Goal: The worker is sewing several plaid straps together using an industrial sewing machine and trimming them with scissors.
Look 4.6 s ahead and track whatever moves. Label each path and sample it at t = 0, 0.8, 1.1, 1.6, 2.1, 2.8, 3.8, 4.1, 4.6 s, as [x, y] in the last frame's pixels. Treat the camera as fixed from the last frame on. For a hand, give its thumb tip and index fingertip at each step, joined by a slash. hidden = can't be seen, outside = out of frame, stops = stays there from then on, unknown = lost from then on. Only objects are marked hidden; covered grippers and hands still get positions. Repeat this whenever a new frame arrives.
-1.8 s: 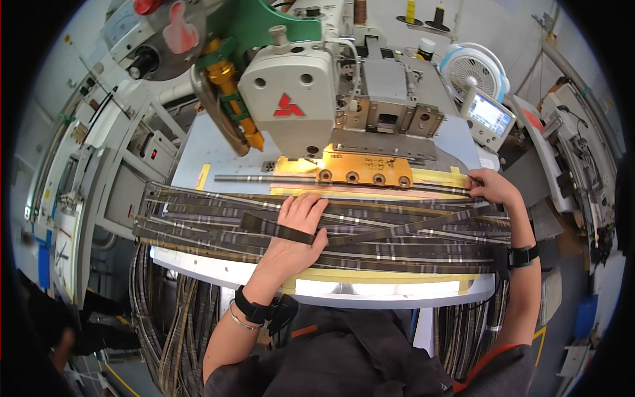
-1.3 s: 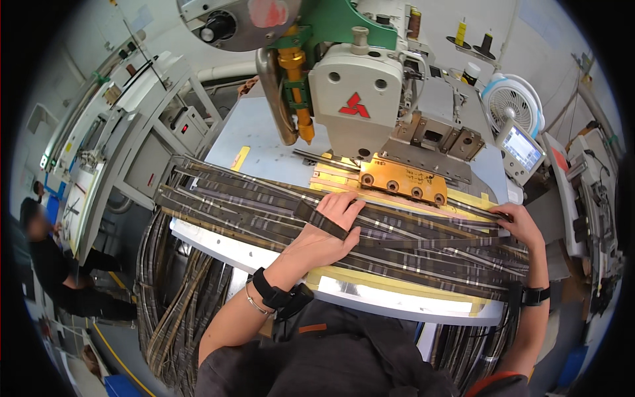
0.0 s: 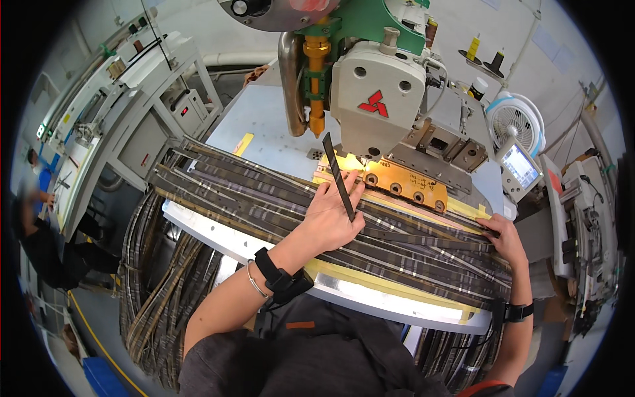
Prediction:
plaid strap with punched holes: [471, 224] [470, 222] [478, 229] [485, 235] [490, 233] [488, 228] stops
dark plaid strap: [397, 237] [397, 234] [384, 235] [378, 236] [379, 269] [399, 264] [398, 258] [398, 257] [394, 253]
bundle of plaid straps: [332, 226] [332, 226] [332, 226] [332, 226] [332, 226] [371, 232] [376, 229] stops
left hand: [357, 213]/[355, 184] [361, 212]/[354, 181] [358, 211]/[355, 181] [346, 211]/[346, 182] [341, 252]/[333, 269] [367, 253]/[371, 237] [365, 249]/[365, 234] [365, 250]/[365, 234] [360, 246]/[360, 232]
right hand: [485, 236]/[479, 219] [483, 233]/[477, 217] [417, 236]/[403, 214] [446, 241]/[447, 227] [466, 231]/[464, 213] [425, 251]/[427, 221] [417, 249]/[412, 219] [416, 248]/[410, 220] [408, 245]/[404, 216]

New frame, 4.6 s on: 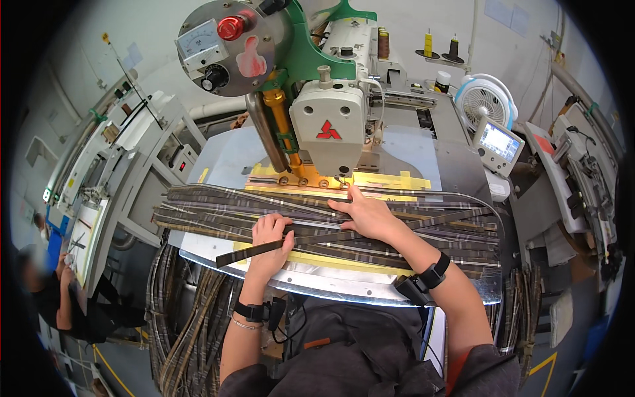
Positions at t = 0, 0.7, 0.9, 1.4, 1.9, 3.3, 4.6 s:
dark plaid strap: [327, 237] [327, 238] [329, 237] [322, 236] [322, 235] [315, 233] [343, 241]
bundle of plaid straps: [317, 222] [318, 222] [319, 223] [317, 223] [317, 222] [316, 222] [303, 221]
left hand: [291, 235]/[289, 223] [291, 234]/[288, 223] [292, 234]/[288, 222] [287, 233]/[284, 222] [286, 233]/[284, 221] [278, 230]/[275, 219] [307, 238]/[304, 224]
right hand: [341, 229]/[332, 204] [342, 229]/[331, 204] [341, 229]/[331, 204] [336, 227]/[326, 202] [337, 229]/[328, 204] [328, 226]/[318, 203] [365, 230]/[353, 207]

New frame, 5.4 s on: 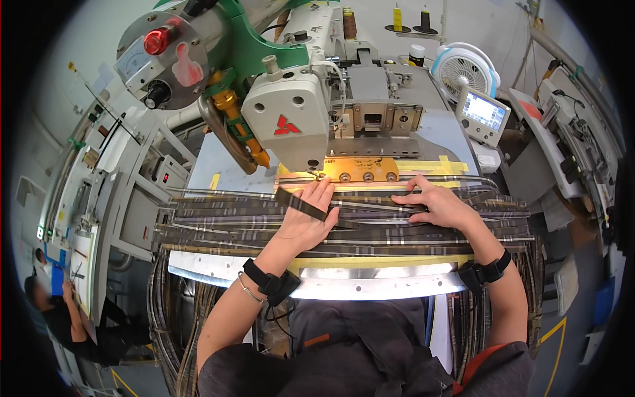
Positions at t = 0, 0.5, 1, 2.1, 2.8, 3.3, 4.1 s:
dark plaid strap: [372, 224] [376, 219] [378, 227] [345, 235] [341, 237] [344, 237] [316, 231]
plaid strap with pale stripe: [342, 200] [349, 202] [299, 197] [324, 197] stops
bundle of plaid straps: [347, 224] [326, 226] [326, 226] [326, 226] [326, 226] [332, 226] [319, 231]
left hand: [333, 211]/[332, 188] [340, 207]/[337, 185] [345, 211]/[336, 199] [304, 242]/[304, 226] [276, 228]/[300, 241] [277, 236]/[280, 231] [216, 232]/[207, 231]

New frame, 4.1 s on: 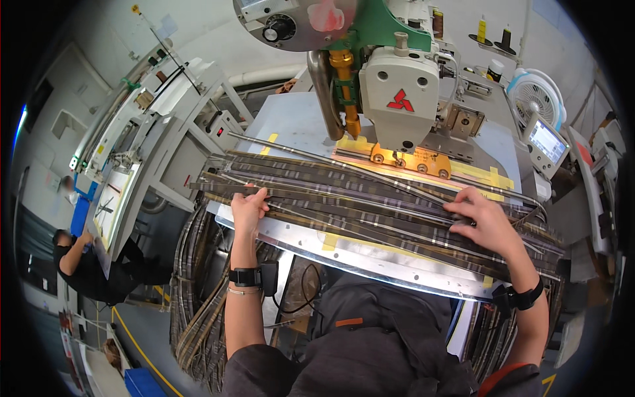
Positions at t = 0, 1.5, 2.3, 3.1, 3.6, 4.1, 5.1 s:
dark plaid strap: [362, 211] [384, 221] hidden hidden hidden hidden hidden
plaid strap with pale stripe: [382, 179] [394, 184] [398, 185] [392, 192] [403, 192] stops
bundle of plaid straps: [372, 208] [393, 214] [381, 209] [383, 209] [394, 210] stops
left hand: [264, 189]/[254, 186] [356, 240]/[359, 205] [366, 239]/[357, 203] [366, 239]/[356, 202] [367, 240]/[353, 203] [360, 237]/[351, 198] unknown
right hand: [453, 231]/[449, 208] [514, 226]/[516, 217] [522, 216]/[520, 207] [459, 202]/[455, 195] [434, 219]/[429, 186] [433, 221]/[420, 192] [392, 172]/[393, 167]

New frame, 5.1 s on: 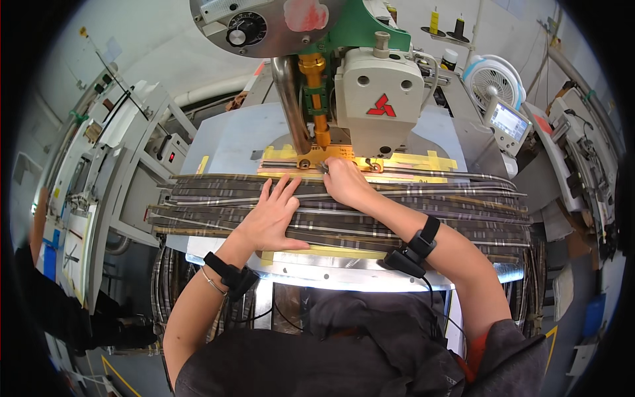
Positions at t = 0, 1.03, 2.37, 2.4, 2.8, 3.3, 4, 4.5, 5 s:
plaid strap with punched holes: [446, 173] [446, 173] [446, 173] [446, 173] [446, 173] [428, 171] [427, 171] [421, 180] [393, 177]
bundle of plaid straps: [332, 213] [335, 212] [353, 214] [353, 214] [347, 216] [349, 215] [315, 215] stops
small thread scissors: [323, 169] [341, 173] [388, 181] [389, 179] [375, 167] [429, 157] [431, 175] [435, 182] [419, 182]
right hand: [329, 176]/[330, 171] [352, 195]/[349, 174] [391, 192]/[390, 177] [391, 189]/[390, 175] [378, 178]/[379, 168] [422, 157]/[424, 164] [420, 183]/[430, 172] [424, 201]/[426, 192] [406, 195]/[406, 190]

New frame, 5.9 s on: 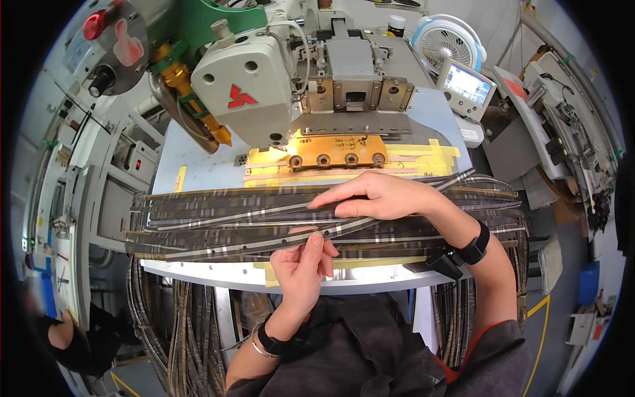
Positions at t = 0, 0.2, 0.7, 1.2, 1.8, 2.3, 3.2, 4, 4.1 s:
plaid strap with punched holes: [327, 232] [313, 237] [315, 244] [312, 252] [308, 259] stops
small thread scissors: [354, 199] [339, 205] [311, 198] [341, 235] [337, 249] stops
left hand: [314, 232]/[330, 243] [301, 236]/[317, 242] [295, 244]/[309, 244] [295, 254]/[302, 246] [302, 257]/[299, 250] [302, 259]/[299, 249] [299, 255]/[301, 252] [288, 254]/[296, 248] [292, 255]/[301, 249]
right hand: [335, 213]/[313, 199] [330, 227]/[306, 220] [315, 210]/[309, 195] [321, 248]/[324, 240] [314, 257]/[319, 250] [320, 258]/[326, 245] [321, 259]/[327, 245] [316, 254]/[327, 248] [315, 256]/[326, 249]

